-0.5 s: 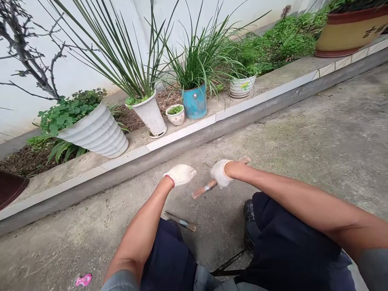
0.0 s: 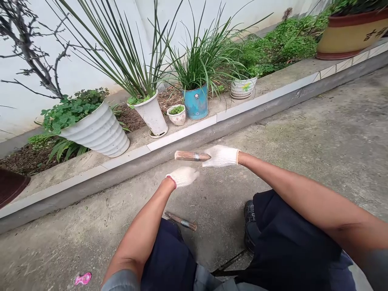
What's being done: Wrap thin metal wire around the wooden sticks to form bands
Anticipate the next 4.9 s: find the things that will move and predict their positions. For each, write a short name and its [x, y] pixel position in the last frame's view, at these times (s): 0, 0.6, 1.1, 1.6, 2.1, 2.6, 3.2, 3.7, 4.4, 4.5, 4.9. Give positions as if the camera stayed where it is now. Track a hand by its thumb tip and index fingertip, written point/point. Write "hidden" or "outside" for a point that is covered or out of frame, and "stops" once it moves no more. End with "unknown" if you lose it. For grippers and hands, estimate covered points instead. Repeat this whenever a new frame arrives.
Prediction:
long wooden stick with wire band: [205, 157] [221, 166] [209, 166] [223, 161] [210, 173] [212, 177] [214, 182] [217, 156] [221, 154] [221, 154] [212, 166]
left hand: [199, 173]/[195, 180] [202, 170]/[196, 177] [200, 174]/[196, 181] [207, 175]/[200, 181] unknown
right hand: [203, 167]/[210, 164] [221, 175]/[220, 172] [212, 178]/[216, 175] [220, 171]/[219, 167] [215, 183]/[217, 179] unknown

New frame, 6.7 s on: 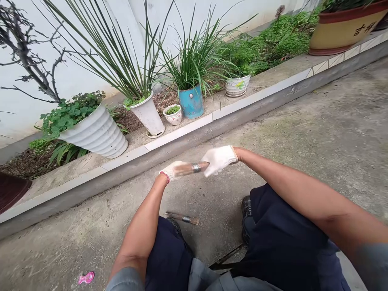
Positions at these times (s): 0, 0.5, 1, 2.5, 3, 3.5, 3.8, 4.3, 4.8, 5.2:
long wooden stick with wire band: [204, 166] [216, 156] [206, 177] [210, 157] [204, 182] [211, 156] [199, 165] [200, 161] [200, 158] [221, 173]
left hand: [191, 170]/[188, 175] [199, 169]/[193, 177] [192, 170]/[189, 175] [199, 173]/[193, 183] unknown
right hand: [207, 177]/[211, 173] [211, 165]/[212, 162] [213, 186]/[216, 182] [209, 166]/[210, 161] [211, 192]/[213, 188] [210, 165]/[211, 162] [201, 175]/[207, 171] unknown

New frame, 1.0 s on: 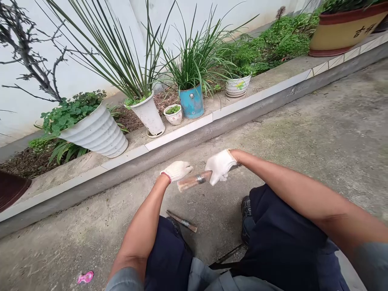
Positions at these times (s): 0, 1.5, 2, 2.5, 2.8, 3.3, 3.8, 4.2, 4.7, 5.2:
long wooden stick with wire band: [206, 176] [211, 157] [205, 181] [212, 156] [200, 164] [200, 161] [201, 158] [221, 173] [201, 159] [221, 165]
short wooden stick wound with wire: [182, 221] [184, 218] [184, 218] [184, 218] [184, 218] [183, 219] [182, 219] [183, 213] [182, 221] [183, 217]
left hand: [192, 170]/[189, 175] [200, 173]/[193, 182] unknown
right hand: [213, 186]/[216, 182] [209, 165]/[210, 161] [211, 192]/[213, 187] [210, 165]/[211, 161] [202, 175]/[207, 171] unknown

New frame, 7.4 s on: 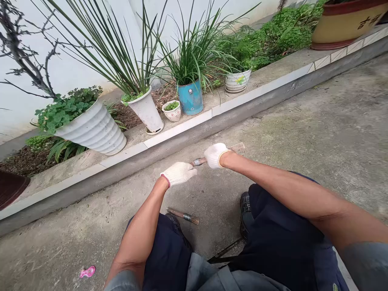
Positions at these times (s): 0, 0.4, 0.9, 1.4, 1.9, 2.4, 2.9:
long wooden stick with wire band: [201, 151] [200, 151] [219, 167] [201, 161] [217, 157] [201, 157] hidden

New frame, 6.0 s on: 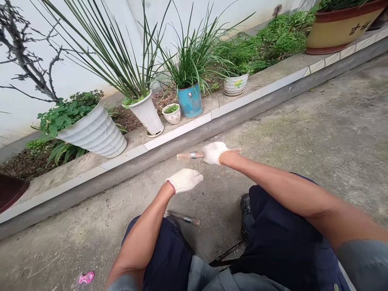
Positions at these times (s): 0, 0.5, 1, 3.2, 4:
long wooden stick with wire band: [209, 154] [205, 180] [209, 157] hidden [215, 182]
left hand: [203, 177]/[196, 185] [195, 174]/[191, 180] [203, 178]/[196, 187] [200, 178]/[194, 187] [195, 174]/[189, 181]
right hand: [203, 159]/[207, 155] [215, 189]/[216, 183] [209, 167]/[208, 163] unknown

